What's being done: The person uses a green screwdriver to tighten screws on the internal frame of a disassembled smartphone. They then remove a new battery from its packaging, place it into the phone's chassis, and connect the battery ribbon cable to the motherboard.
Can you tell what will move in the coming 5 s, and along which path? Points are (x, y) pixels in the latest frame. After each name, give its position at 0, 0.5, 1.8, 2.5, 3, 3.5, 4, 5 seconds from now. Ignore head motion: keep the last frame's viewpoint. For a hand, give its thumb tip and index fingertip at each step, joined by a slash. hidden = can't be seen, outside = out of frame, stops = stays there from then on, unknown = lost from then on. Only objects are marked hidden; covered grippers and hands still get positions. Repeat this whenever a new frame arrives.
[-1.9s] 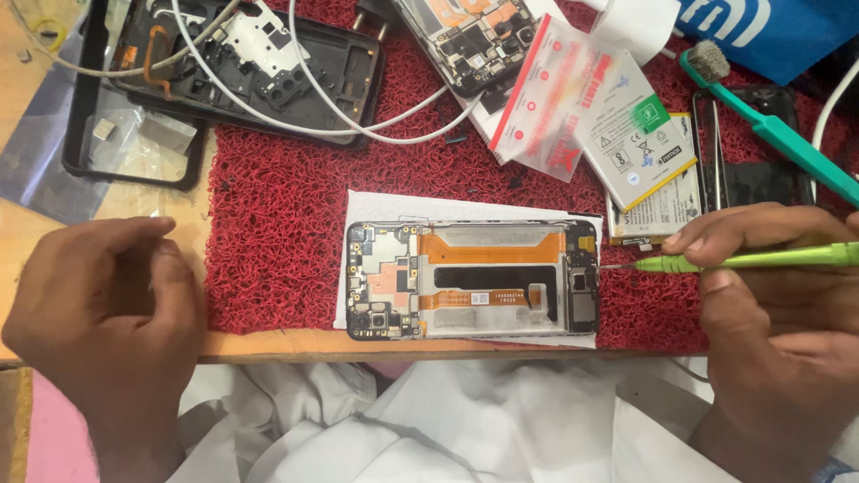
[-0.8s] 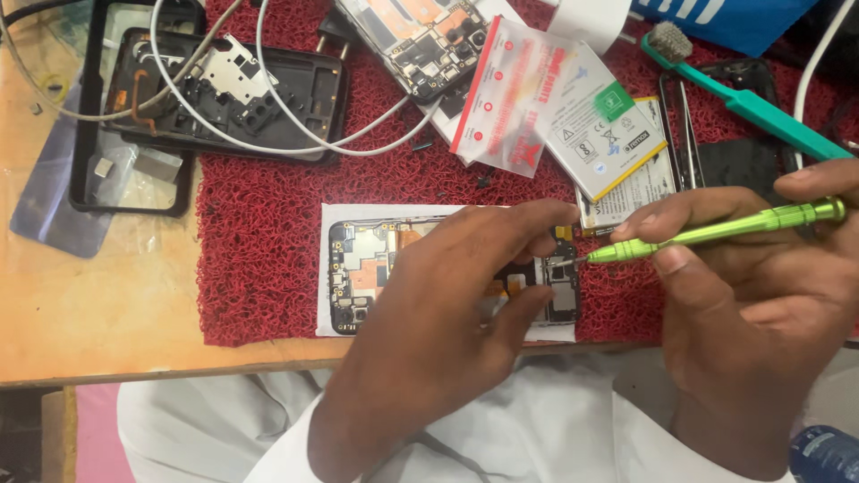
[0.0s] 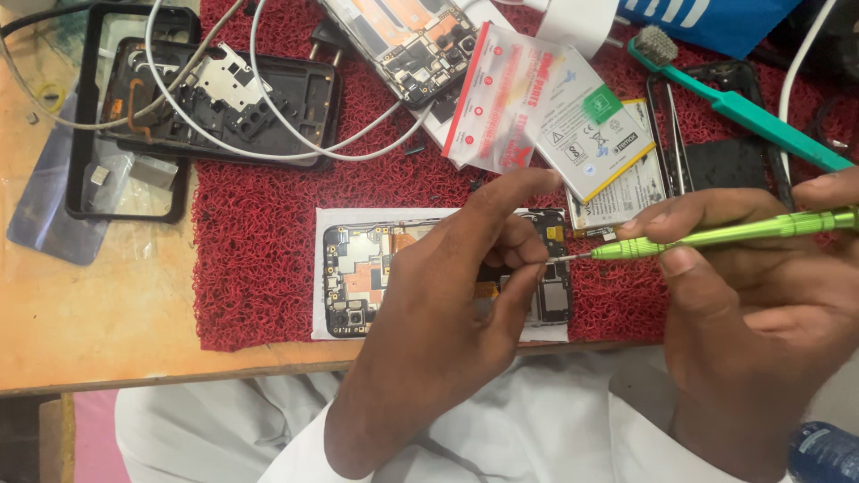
green precision screwdriver: (714, 236) (720, 249) (695, 224) (692, 224) (680, 233) (658, 243) (686, 224) (663, 230)
left hand: (535, 275)/(549, 178) (536, 269)/(552, 175) (544, 341)/(554, 306) (541, 337)/(552, 307) (540, 338)/(551, 308) (543, 345)/(552, 312) (547, 356)/(556, 320) (550, 352)/(557, 316)
right hand: (674, 248)/(709, 209) (680, 254)/(780, 208) (647, 237)/(706, 167) (635, 237)/(686, 177) (616, 240)/(645, 199) (614, 257)/(696, 210) (625, 223)/(760, 188) (600, 233)/(737, 190)

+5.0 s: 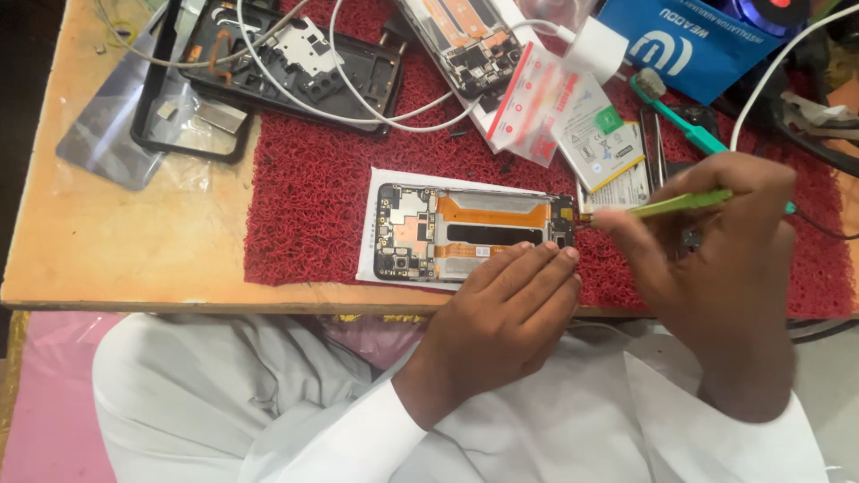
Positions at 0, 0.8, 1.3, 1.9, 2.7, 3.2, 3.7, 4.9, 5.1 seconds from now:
green precision screwdriver: (658, 208) (649, 209) (635, 197) (628, 204) (636, 218) (651, 213) (645, 214) (661, 213) (662, 213)
right hand: (609, 213)/(709, 179) (614, 214)/(694, 177) (635, 210)/(658, 170) (611, 205)/(656, 174) (606, 218)/(685, 208) (622, 212)/(699, 195) (619, 215)/(696, 201) (641, 205)/(714, 197) (641, 198)/(714, 198)

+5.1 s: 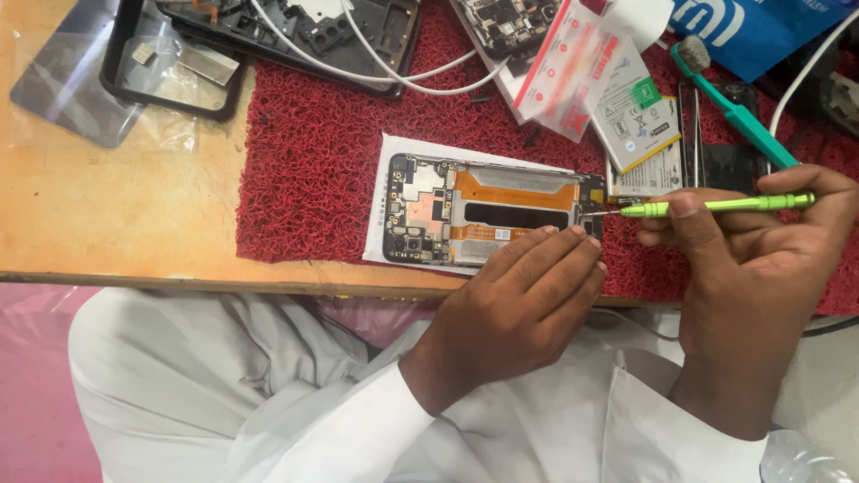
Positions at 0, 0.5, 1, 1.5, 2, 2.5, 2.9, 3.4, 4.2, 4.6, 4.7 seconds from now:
green precision screwdriver: (706, 207) (700, 216) (682, 201) (684, 203) (686, 193) (673, 204) (682, 199) (679, 205) (670, 204) (752, 253) (720, 262)
left hand: (582, 291)/(594, 263) (581, 298)/(593, 266) (577, 302)/(594, 266) (583, 300)/(595, 268) (583, 297)/(594, 268) (582, 301)/(597, 270) (584, 301)/(597, 268) (587, 295)/(599, 269) (583, 295)/(595, 261) (576, 288)/(594, 246) (568, 283)/(599, 234)
right hand: (686, 189)/(768, 193) (650, 220)/(748, 202) (623, 203)/(734, 176) (626, 192)/(733, 153) (633, 186)/(742, 157) (617, 196)/(712, 177) (624, 207)/(740, 159) (651, 219)/(727, 179) (632, 195)/(714, 176) (722, 267)/(798, 233) (686, 274)/(783, 242)

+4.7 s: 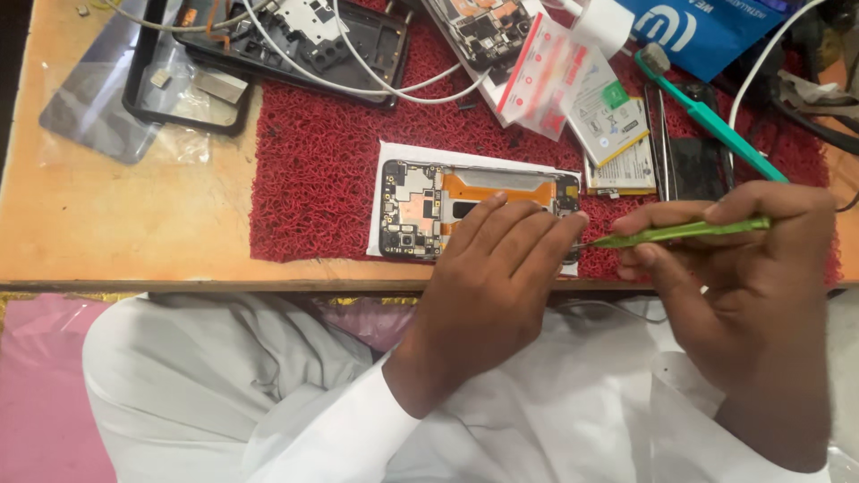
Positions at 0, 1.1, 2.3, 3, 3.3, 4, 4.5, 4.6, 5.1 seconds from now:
green precision screwdriver: (676, 233) (654, 242) (655, 251) (528, 115) (358, 130) (357, 106) stops
new battery with yellow edges and green sticker: (605, 111) (605, 111) (605, 111) (605, 111) (605, 111) (605, 111) (618, 108) (614, 101) (722, 138)
left hand: (548, 263)/(571, 216) (541, 261)/(576, 215) (546, 267)/(571, 228) (507, 306)/(513, 255) (529, 296)/(534, 270) (534, 288)/(541, 249) (537, 292)/(542, 258) (537, 293)/(538, 262) (532, 292)/(537, 266)
right hand: (650, 248)/(724, 210) (636, 256)/(695, 217) (622, 253)/(689, 218) (539, 108)/(573, 87) (377, 137)/(379, 118) (544, 276)/(552, 204) (574, 153)/(626, 53) (580, 148)/(629, 52) (714, 153)/(721, 108)

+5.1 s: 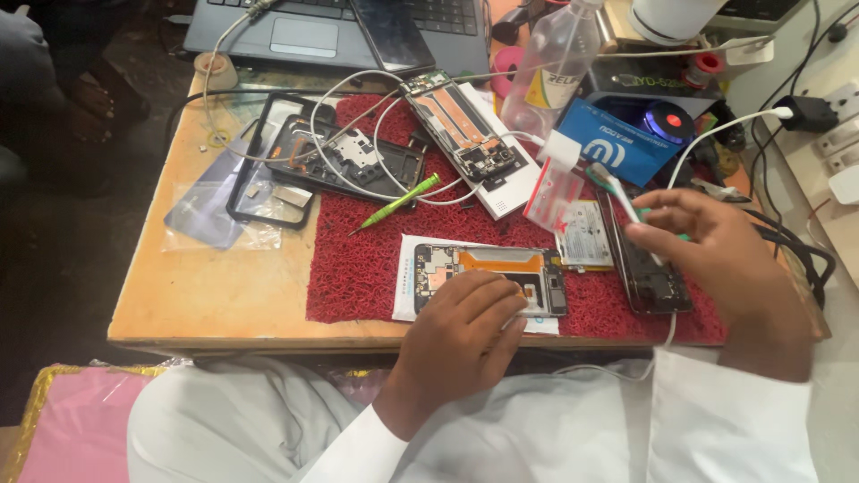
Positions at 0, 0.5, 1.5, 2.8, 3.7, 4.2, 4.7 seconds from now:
new battery with yellow edges and green sticker: (636, 224) (595, 294) (569, 367) (565, 386) (572, 379) (662, 325) (581, 299)
blue protective film: hidden (593, 294) (568, 368) (557, 385) (567, 389) (553, 482) (332, 218)
left hand: (521, 322)/(523, 303) (555, 359)/(536, 288) (542, 353)/(530, 310) (553, 365)/(577, 327) (530, 410)/(546, 380) (509, 481)/(517, 456) (283, 208)/(275, 214)
right hand: (632, 233)/(635, 207) (658, 301)/(582, 267) (613, 397)/(570, 332) (593, 405)/(555, 332) (630, 392)/(571, 354) (726, 352)/(657, 289) (585, 372)/(589, 299)

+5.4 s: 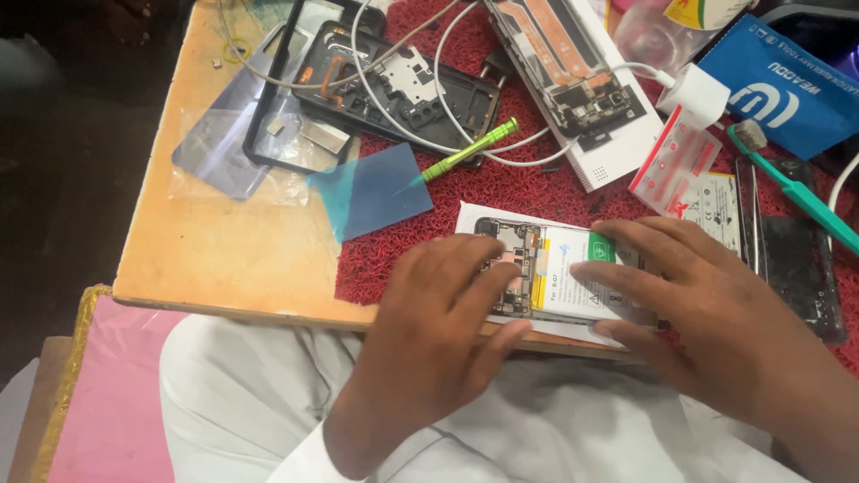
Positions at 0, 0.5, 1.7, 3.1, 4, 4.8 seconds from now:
new battery with yellow edges and green sticker: (585, 274) (579, 276) (587, 278) (544, 252) (544, 254) (563, 263)
left hand: (522, 324)/(506, 262) (525, 325)/(510, 270) (533, 325)/(535, 289) (488, 293)/(489, 260) (490, 273)/(487, 259) (500, 299)/(485, 243)
right hand: (603, 331)/(588, 268) (614, 336)/(577, 279) (617, 337)/(624, 300) (522, 310)/(520, 236) (533, 312)/(531, 248) (636, 305)/(634, 243)

